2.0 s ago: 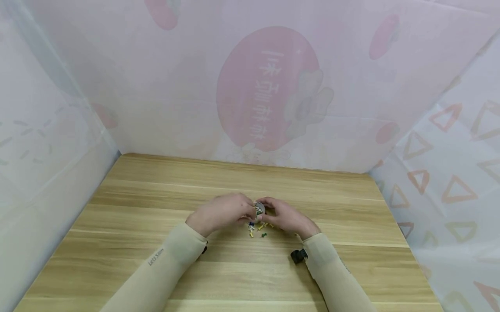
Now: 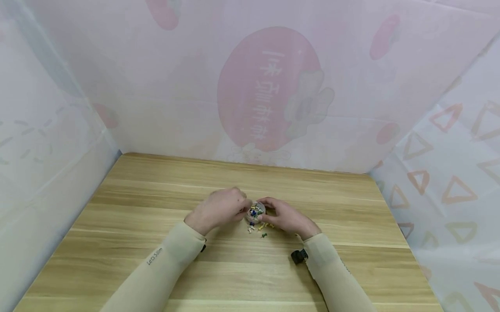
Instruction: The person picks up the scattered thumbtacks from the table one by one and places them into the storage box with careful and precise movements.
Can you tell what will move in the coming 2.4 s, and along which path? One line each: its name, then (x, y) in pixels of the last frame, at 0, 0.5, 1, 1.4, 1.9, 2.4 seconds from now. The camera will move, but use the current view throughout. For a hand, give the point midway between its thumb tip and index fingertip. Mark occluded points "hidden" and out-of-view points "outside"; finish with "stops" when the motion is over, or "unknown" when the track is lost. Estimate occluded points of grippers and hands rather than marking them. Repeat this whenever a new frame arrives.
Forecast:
left hand: (238, 214) (249, 212) (247, 216) (239, 230) (237, 234) (234, 233)

